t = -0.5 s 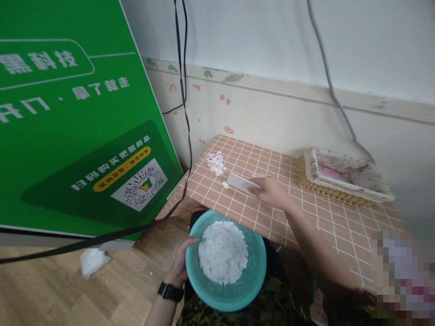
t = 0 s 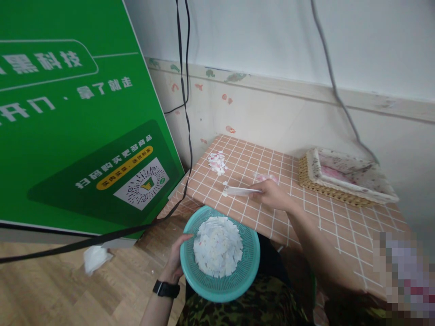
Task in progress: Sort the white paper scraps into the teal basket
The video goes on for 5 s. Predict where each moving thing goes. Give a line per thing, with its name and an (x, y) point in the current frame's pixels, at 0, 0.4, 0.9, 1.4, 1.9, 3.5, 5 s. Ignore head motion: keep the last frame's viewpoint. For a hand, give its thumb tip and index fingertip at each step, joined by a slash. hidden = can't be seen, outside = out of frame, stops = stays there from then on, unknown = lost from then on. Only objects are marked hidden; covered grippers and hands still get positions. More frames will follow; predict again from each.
flat white scraper: (241, 190) (240, 185) (237, 198) (238, 168) (232, 169) (237, 173) (238, 177)
right hand: (254, 193)/(250, 197) (249, 187)/(243, 188) (247, 203)/(235, 200) (245, 173)/(239, 169) (242, 169)/(237, 171) (250, 172)/(247, 176) (251, 176)/(250, 179)

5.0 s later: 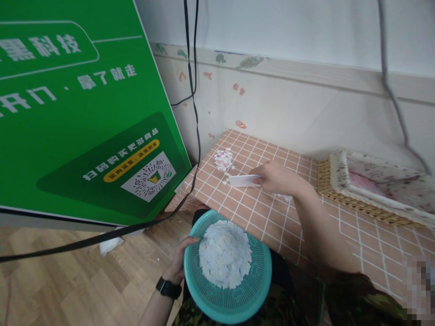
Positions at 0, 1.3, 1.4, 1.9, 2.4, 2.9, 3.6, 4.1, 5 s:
flat white scraper: (245, 181) (244, 171) (241, 168) (239, 176) (235, 179) (235, 176) (229, 182) (234, 187) (248, 188)
right hand: (260, 180)/(258, 185) (255, 172)/(256, 176) (253, 171)/(251, 173) (252, 176)/(248, 178) (248, 179)/(245, 182) (249, 177)/(246, 180) (237, 188)/(233, 187) (242, 191)/(241, 194) (260, 192)/(259, 196)

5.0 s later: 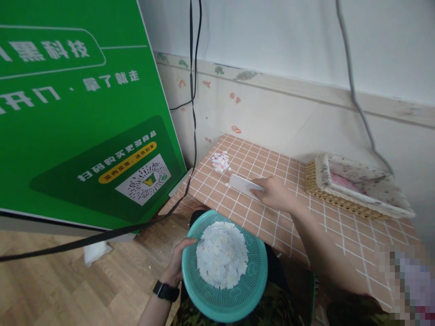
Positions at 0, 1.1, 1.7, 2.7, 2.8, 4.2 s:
teal plastic basket: (225, 265) (220, 263) (221, 263) stops
flat white scraper: (245, 187) (241, 181) (250, 199) (237, 215) (235, 230) (235, 185)
left hand: (197, 240)/(201, 242) (194, 239)/(197, 241) (194, 238)/(197, 239) (195, 232)/(199, 233) (195, 232)/(199, 233) (194, 235)/(198, 236)
right hand: (256, 189)/(255, 193) (252, 186)/(246, 185) (262, 204)/(253, 200) (249, 225)/(240, 217) (248, 234)/(236, 228) (246, 185)/(240, 184)

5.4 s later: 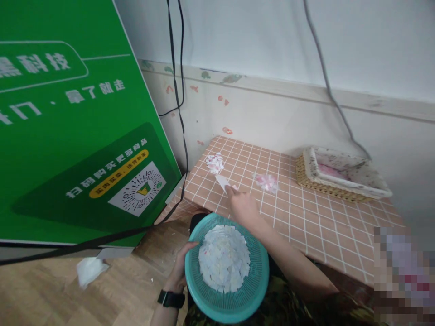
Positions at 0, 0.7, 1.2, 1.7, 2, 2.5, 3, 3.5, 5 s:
teal plastic basket: (227, 268) (232, 263) (233, 259) (234, 254) (235, 251) (235, 254) (235, 259) (234, 258) (232, 259)
flat white scraper: (225, 184) (282, 173) (267, 167) (220, 147) (225, 152) (234, 155) (241, 175) (249, 182) (244, 190)
pile of white and pink paper scraps: (215, 163) (215, 163) (215, 163) (215, 163) (217, 164) (223, 170) stops
left hand: (199, 243)/(202, 244) (210, 242)/(213, 242) (210, 242)/(213, 242) (207, 240)/(211, 242) (207, 238)/(212, 240) (207, 239)/(212, 241) (208, 241)/(213, 242) (207, 242)/(212, 242) (205, 241)/(209, 240)
right hand: (233, 198)/(227, 188) (289, 180)/(285, 179) (274, 168)/(268, 167) (227, 148)/(223, 148) (230, 152)/(225, 154) (242, 157)/(238, 157) (249, 177)/(244, 175) (260, 185)/(256, 187) (256, 196)/(248, 194)

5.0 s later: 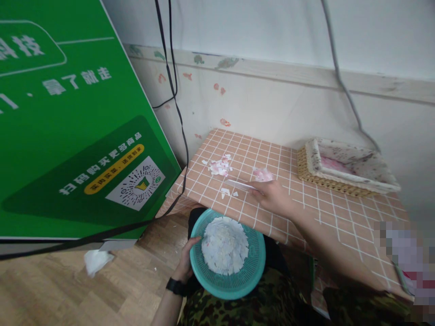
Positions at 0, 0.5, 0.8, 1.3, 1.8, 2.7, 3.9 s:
teal plastic basket: (228, 254) (221, 253) (222, 253) (221, 254) (220, 255) (213, 254) (216, 258)
flat white scraper: (240, 186) (230, 203) (237, 193) (240, 172) (236, 171) (232, 175) (237, 178)
left hand: (201, 236)/(206, 236) (193, 232)/(197, 234) (193, 232)/(196, 234) (193, 232)/(197, 233) (193, 234)/(198, 233) (186, 243)/(189, 240) (188, 242)/(191, 242)
right hand: (253, 192)/(245, 189) (245, 217)/(233, 207) (249, 203)/(240, 198) (248, 177)/(246, 178) (246, 173)/(243, 175) (242, 176)/(240, 176) (243, 179)/(241, 179)

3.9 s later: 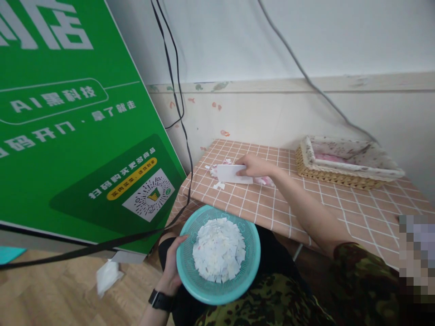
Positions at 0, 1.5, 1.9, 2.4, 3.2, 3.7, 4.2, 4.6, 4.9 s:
flat white scraper: (234, 174) (234, 172) (232, 174) (230, 178) (231, 177) (231, 200) (243, 169) (245, 170) (245, 173)
right hand: (239, 174)/(238, 175) (239, 174)/(240, 174) (239, 176)/(240, 177) (238, 178)/(238, 180) (239, 179)/(240, 181) (243, 203)/(236, 204) (251, 172)/(253, 173) stops

